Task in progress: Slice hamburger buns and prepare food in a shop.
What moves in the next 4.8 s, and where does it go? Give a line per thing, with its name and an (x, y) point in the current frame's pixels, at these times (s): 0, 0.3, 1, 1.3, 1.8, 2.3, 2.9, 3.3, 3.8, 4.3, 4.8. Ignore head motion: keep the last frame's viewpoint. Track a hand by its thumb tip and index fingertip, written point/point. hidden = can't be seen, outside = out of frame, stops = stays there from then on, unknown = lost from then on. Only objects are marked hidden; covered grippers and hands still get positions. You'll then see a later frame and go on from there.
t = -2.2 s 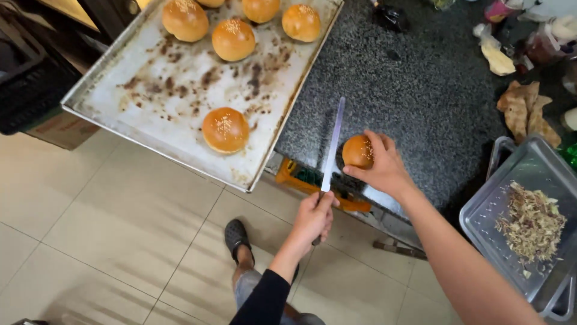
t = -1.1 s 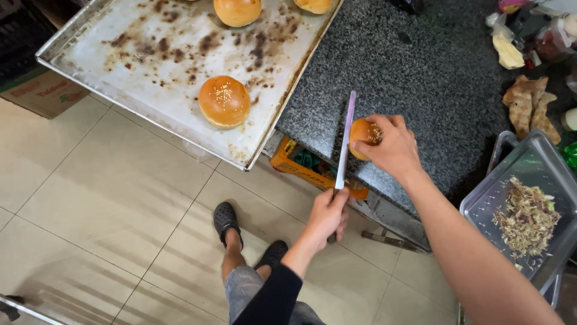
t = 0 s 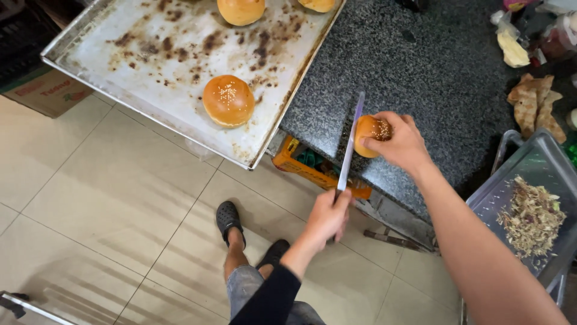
long bread knife: (348, 164) (350, 153) (349, 180) (353, 181) (356, 193) (359, 186) (363, 180) (303, 146) (198, 46) (187, 26) (183, 31)
sesame hamburger bun: (371, 136) (372, 136) (370, 136) (370, 136) (369, 138) (369, 139) (371, 139) (374, 131) (269, 52) (255, 58) (255, 58)
left hand: (348, 190)/(353, 205) (352, 180)/(357, 195) (353, 206)/(356, 220) (357, 203)/(360, 217) (359, 213)/(361, 228) (360, 208)/(360, 222) (364, 200)/(364, 215) (302, 176)/(305, 191) (203, 82)/(214, 104) (190, 55)/(199, 76) (186, 57)/(195, 79)
right hand: (364, 144)/(377, 117) (363, 144)/(377, 118) (361, 143)/(376, 119) (363, 141)/(379, 117) (361, 143)/(377, 120) (360, 147)/(375, 123) (361, 146)/(377, 123) (359, 142)/(390, 107) (258, 75)/(280, 19) (243, 41)/outside (237, 28)/outside

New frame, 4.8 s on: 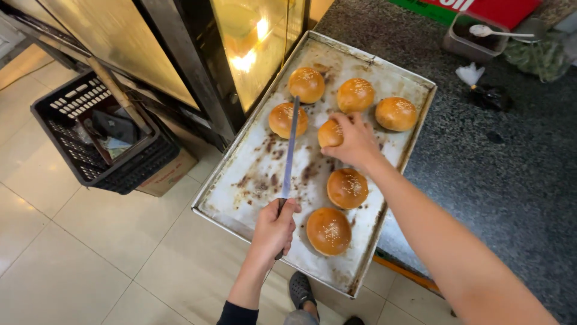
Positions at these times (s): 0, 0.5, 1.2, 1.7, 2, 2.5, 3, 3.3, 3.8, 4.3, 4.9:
long bread knife: (288, 175) (413, 204) (442, 259) (445, 260) (446, 261) (449, 266) (454, 265) (454, 287) (459, 282) (462, 279) (463, 306)
sesame hamburger bun: (334, 135) (455, 211) (475, 247) (472, 246) (473, 247) (473, 249) (474, 245) (473, 246) stops
left hand: (291, 198)/(297, 212) (409, 236)/(408, 249) (447, 288)/(456, 300) (454, 286)/(462, 302) (453, 287)/(463, 303) (458, 295)/(467, 309) (464, 295)/(473, 311) (467, 319)/outside (469, 309)/(477, 322) (472, 308)/(480, 323) outside
right hand: (324, 153)/(332, 117) (439, 216)/(464, 190) (466, 251)/(482, 218) (458, 249)/(469, 218) (458, 249)/(470, 218) (460, 250)/(468, 221) (460, 244)/(471, 217) stops

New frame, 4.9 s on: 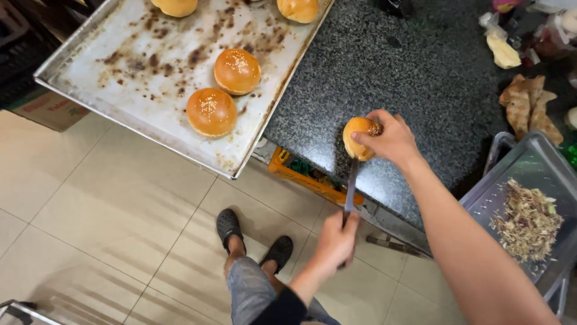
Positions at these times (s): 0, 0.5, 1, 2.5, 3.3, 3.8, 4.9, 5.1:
long bread knife: (351, 190) (356, 193) (360, 183) (213, 60) (137, 0) (146, 9) (328, 157) (332, 158)
sesame hamburger bun: (362, 138) (365, 140) (365, 139) (297, 49) (268, 33) stops
sesame hamburger bun: (175, 5) (175, 5) (175, 5) (175, 5) outside outside (357, 140) (356, 141)
left hand: (355, 210)/(360, 222) (360, 216)/(363, 229) (364, 202)/(366, 218) (220, 95)/(234, 109) (146, 27)/(161, 43) (156, 37)/(170, 50) (328, 182)/(335, 194) (334, 182)/(342, 193)
right hand: (354, 138)/(370, 118) (358, 139)/(374, 121) (358, 140)/(374, 122) (286, 65)/(315, 21) (177, 19)/outside (183, 5)/outside (360, 137)/(383, 115) (346, 144)/(367, 116)

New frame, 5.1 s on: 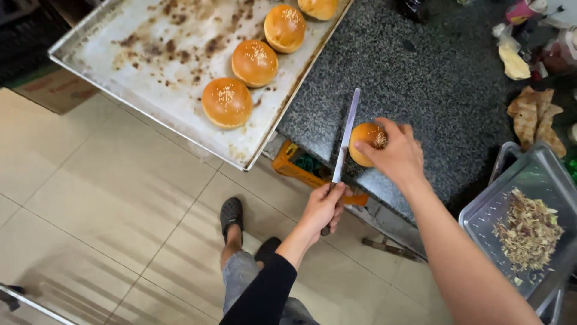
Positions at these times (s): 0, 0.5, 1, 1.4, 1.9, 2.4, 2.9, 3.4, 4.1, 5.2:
long bread knife: (341, 160) (344, 161) (346, 160) (347, 168) (352, 171) (355, 182) (355, 198) (358, 204) (361, 196) (193, 61)
sesame hamburger bun: (367, 144) (366, 147) (365, 145) (367, 146) (369, 145) (369, 147) (368, 149) (368, 149) (369, 150) (272, 42)
left hand: (342, 184)/(348, 195) (345, 185)/(353, 198) (349, 184)/(357, 197) (349, 192)/(356, 207) (357, 194)/(363, 208) (359, 203)/(364, 215) (360, 219)/(364, 233) (361, 224)/(364, 236) (361, 220)/(364, 235) (203, 93)/(215, 109)
right hand: (356, 147)/(378, 120) (356, 150)/(376, 123) (357, 149)/(374, 123) (358, 149)/(376, 123) (358, 146)/(379, 124) (358, 147)/(379, 126) (357, 148)/(378, 127) (358, 148)/(379, 128) (358, 147)/(381, 129) (263, 66)/(284, 9)

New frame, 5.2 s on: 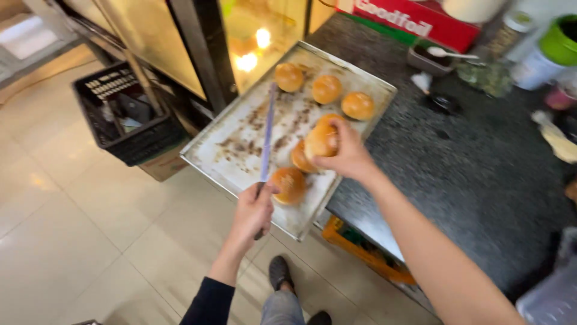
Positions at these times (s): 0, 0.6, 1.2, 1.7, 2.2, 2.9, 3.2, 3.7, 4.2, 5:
long bread knife: (266, 160) (222, 139) (286, 120) (302, 125) (348, 190) (373, 220) (377, 220) (380, 227) (381, 231) (386, 251)
sesame hamburger bun: (322, 144) (252, 163) stops
sesame hamburger bun: (358, 106) (358, 106) (355, 114) (367, 110) (404, 196) (399, 209) (400, 210) stops
left hand: (271, 182)/(277, 192) (229, 158)/(239, 167) (291, 138)/(295, 150) (306, 144)/(311, 156) (346, 209)/(348, 223) (374, 243)/(380, 256) (378, 243)/(386, 257) (383, 251)/(390, 265) (385, 252)/(390, 268) (388, 272)/(396, 287)
right hand: (315, 160)/(332, 120) (254, 155)/(271, 124) (351, 118)/(369, 90) (358, 114)/(372, 95) (390, 193)/(419, 180) (392, 217)/(405, 191) (393, 217)/(404, 191) (393, 213)/(405, 190) (393, 211)/(409, 191) (394, 209)/(412, 192)

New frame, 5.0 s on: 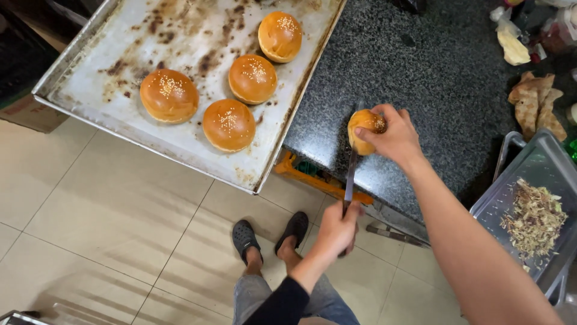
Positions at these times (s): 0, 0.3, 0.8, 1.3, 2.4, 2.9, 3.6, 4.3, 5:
long bread knife: (350, 181) (353, 181) (355, 188) (358, 178) (337, 161) (275, 97) (128, 14) outside (333, 75)
sesame hamburger bun: (366, 131) (366, 131) (367, 132) (369, 130) (388, 120) (361, 66) (195, 44) (201, 43) (201, 43)
sesame hamburger bun: outside outside outside outside outside outside outside outside (377, 101)
left hand: (354, 202)/(361, 214) (360, 203)/(364, 215) (360, 209)/(364, 220) (362, 202)/(363, 215) (338, 189)/(341, 200) (287, 130)/(293, 141) (147, 47)/(168, 63) (184, 20)/(199, 40) (332, 104)/(334, 119)
right hand: (356, 133)/(375, 111) (357, 131)/(375, 111) (358, 131)/(375, 112) (358, 133)/(377, 113) (375, 125)/(397, 98) (340, 79)/(366, 30) (190, 72)/(207, 15) (253, 1)/outside (365, 105)/(384, 83)

